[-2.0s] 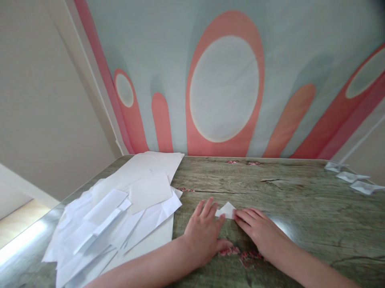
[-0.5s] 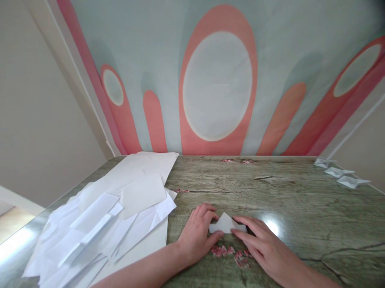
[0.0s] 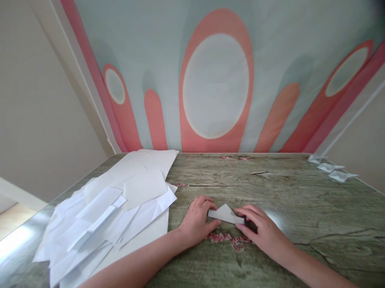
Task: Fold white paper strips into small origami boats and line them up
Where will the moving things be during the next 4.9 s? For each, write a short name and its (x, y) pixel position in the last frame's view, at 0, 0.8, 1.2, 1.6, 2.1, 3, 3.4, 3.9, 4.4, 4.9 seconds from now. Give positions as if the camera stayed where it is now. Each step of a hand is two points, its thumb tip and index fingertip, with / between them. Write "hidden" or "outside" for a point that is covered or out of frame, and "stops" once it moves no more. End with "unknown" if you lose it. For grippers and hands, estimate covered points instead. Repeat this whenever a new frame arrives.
folded white paper triangle: (226, 214) (224, 217) (228, 219) (230, 214) (232, 215) (234, 218) (234, 215) (232, 202) stops
left hand: (218, 224)/(217, 211) (226, 231)/(223, 206) (225, 221)/(228, 220) (225, 218)/(226, 216) (229, 218)/(229, 217) (229, 221)/(236, 221) (227, 219)/(231, 209) (214, 200)/(214, 197) (215, 199)/(218, 192) (219, 201)/(222, 195)
right hand: (240, 224)/(234, 212) (238, 223)/(232, 214) (240, 221)/(235, 212) (243, 216)/(241, 206) (248, 221)/(241, 217) (245, 223)/(239, 220) (244, 219)/(240, 218) (246, 211)/(243, 212) stops

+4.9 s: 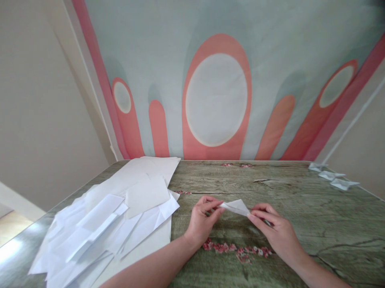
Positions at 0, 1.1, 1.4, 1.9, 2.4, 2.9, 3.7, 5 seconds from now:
left hand: (223, 209)/(226, 203) (225, 211)/(229, 210) (225, 211)/(229, 209) (224, 211)/(228, 208) (223, 212)/(223, 207) (224, 213)/(225, 214) (224, 216)/(230, 204) (227, 212)/(224, 213)

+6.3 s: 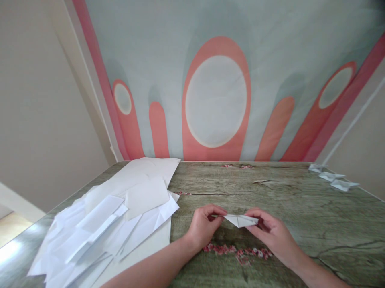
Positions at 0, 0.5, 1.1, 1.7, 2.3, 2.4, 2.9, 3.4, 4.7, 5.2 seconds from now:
folded white paper triangle: (239, 220) (236, 214) (233, 221) (233, 226) (234, 224) (235, 224) (233, 221) stops
left hand: (222, 219)/(227, 217) (221, 215)/(223, 212) (228, 226)/(234, 217) (231, 229)/(237, 221) (232, 229)/(237, 222) (231, 228)/(236, 223) (232, 225)/(231, 231) (233, 227)/(228, 235) (232, 225)/(232, 229) (231, 224)/(227, 232)
right hand: (247, 224)/(245, 219) (251, 221)/(251, 218) (247, 227)/(241, 224) (246, 230)/(234, 223) (247, 231)/(236, 221) (246, 230)/(239, 220) (245, 227)/(245, 231) (247, 226)/(246, 224) (252, 237)/(243, 225) (248, 225)/(242, 217)

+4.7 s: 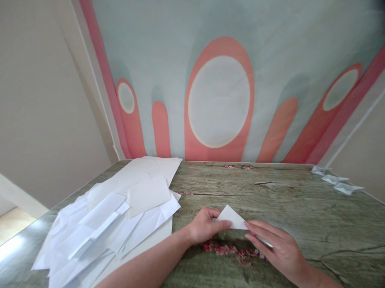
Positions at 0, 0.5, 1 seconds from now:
left hand: (233, 225)/(233, 229) (233, 224)/(228, 232) (228, 213)/(230, 214)
right hand: (253, 237)/(244, 226) (249, 226)/(243, 218) (250, 221)/(245, 222)

